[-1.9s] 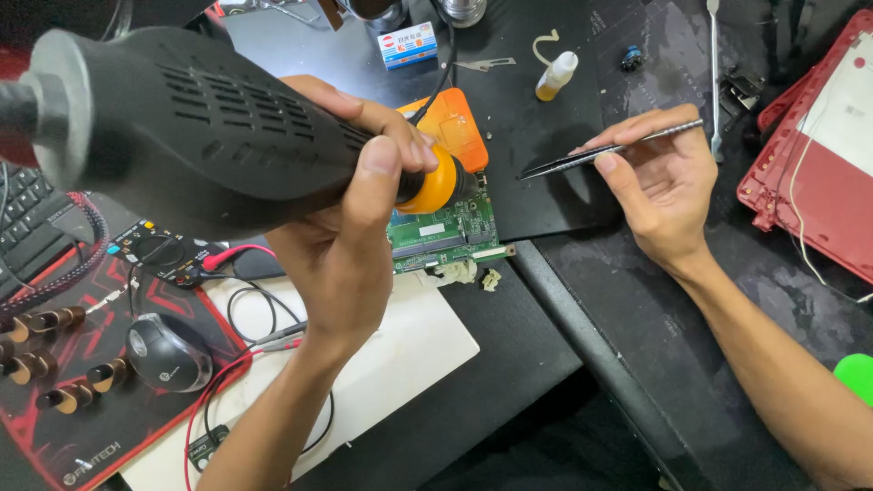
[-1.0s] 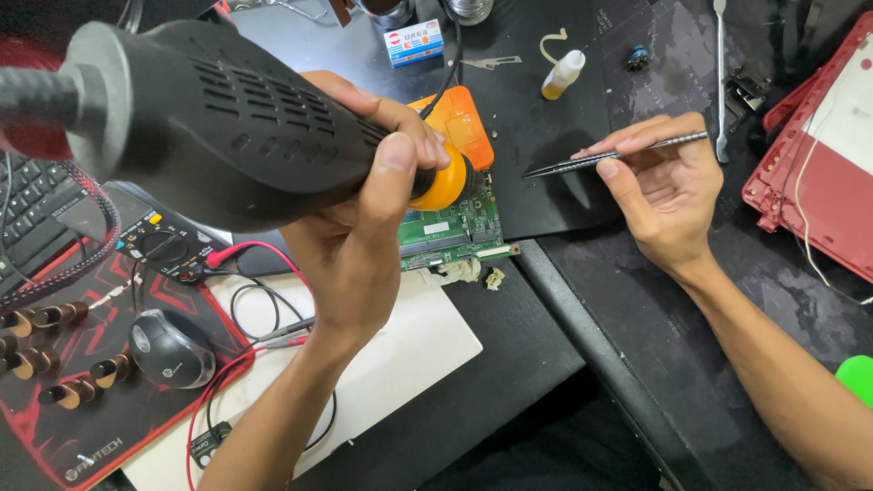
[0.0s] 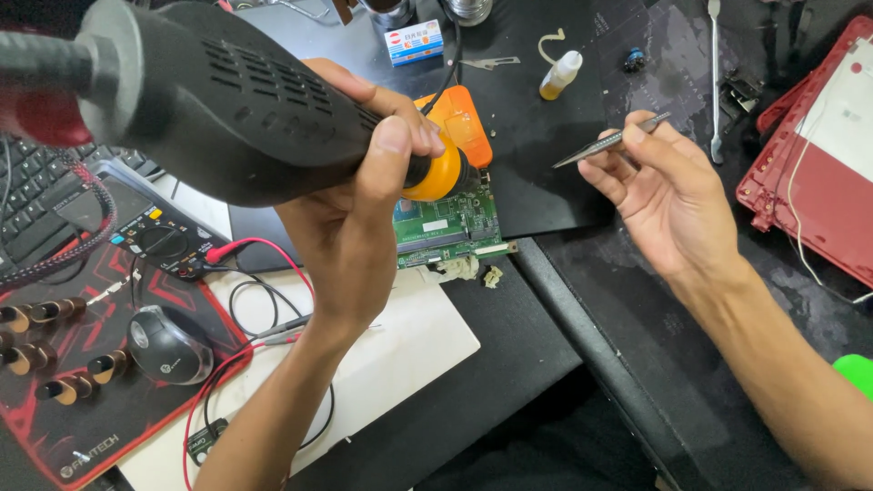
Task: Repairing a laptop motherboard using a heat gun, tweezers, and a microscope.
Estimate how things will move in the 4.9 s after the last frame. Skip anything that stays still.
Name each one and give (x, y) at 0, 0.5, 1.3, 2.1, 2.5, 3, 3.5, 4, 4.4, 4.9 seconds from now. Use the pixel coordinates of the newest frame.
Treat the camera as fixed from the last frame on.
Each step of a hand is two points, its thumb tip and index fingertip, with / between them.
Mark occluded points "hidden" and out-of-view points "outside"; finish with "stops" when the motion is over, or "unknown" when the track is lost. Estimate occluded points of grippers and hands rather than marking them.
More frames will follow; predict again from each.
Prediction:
black heat gun with orange collar: (256, 113) (243, 107) (243, 111) (238, 116) (242, 117) (245, 114) (247, 112) (256, 110) stops
metal tweezers: (611, 140) (578, 155) (589, 134) (618, 148) (615, 154) (613, 153) (607, 156) (606, 146) (602, 148) (571, 152)
right hand: (638, 133)/(629, 125) (565, 168)/(589, 153) (587, 143)/(608, 124) (606, 156)/(637, 144) (602, 162)/(632, 150) (601, 162)/(632, 150) (597, 163)/(625, 150) (597, 155)/(622, 139) (595, 158)/(621, 142) (563, 163)/(587, 138)

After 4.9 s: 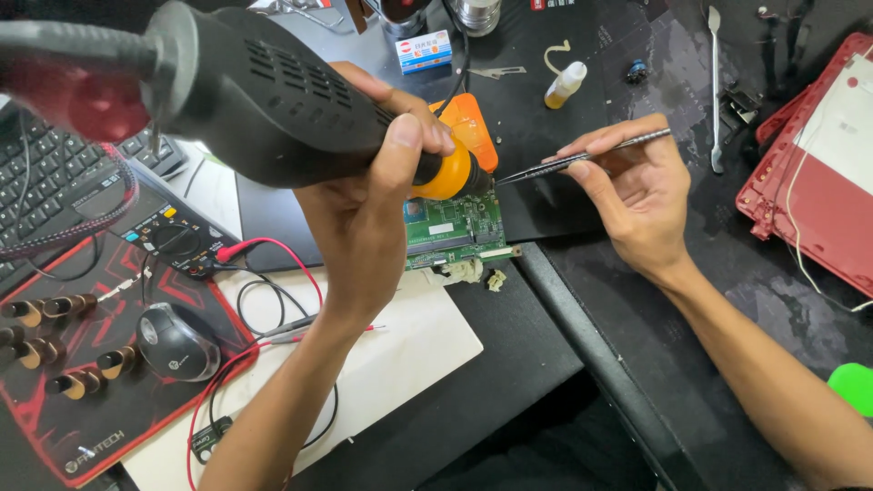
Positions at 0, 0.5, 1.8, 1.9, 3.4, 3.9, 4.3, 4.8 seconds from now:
black heat gun with orange collar: (281, 105) (282, 103) (264, 106) stops
metal tweezers: (584, 157) (579, 154) (564, 157) (564, 157) (566, 155) (563, 160) stops
left hand: (410, 125)/(389, 103) (411, 126)/(390, 105) (401, 124)/(380, 102) (400, 124)/(381, 104) (393, 125)/(372, 105) stops
right hand: (575, 168)/(600, 143) (568, 168)/(592, 149) (550, 169)/(569, 148) stops

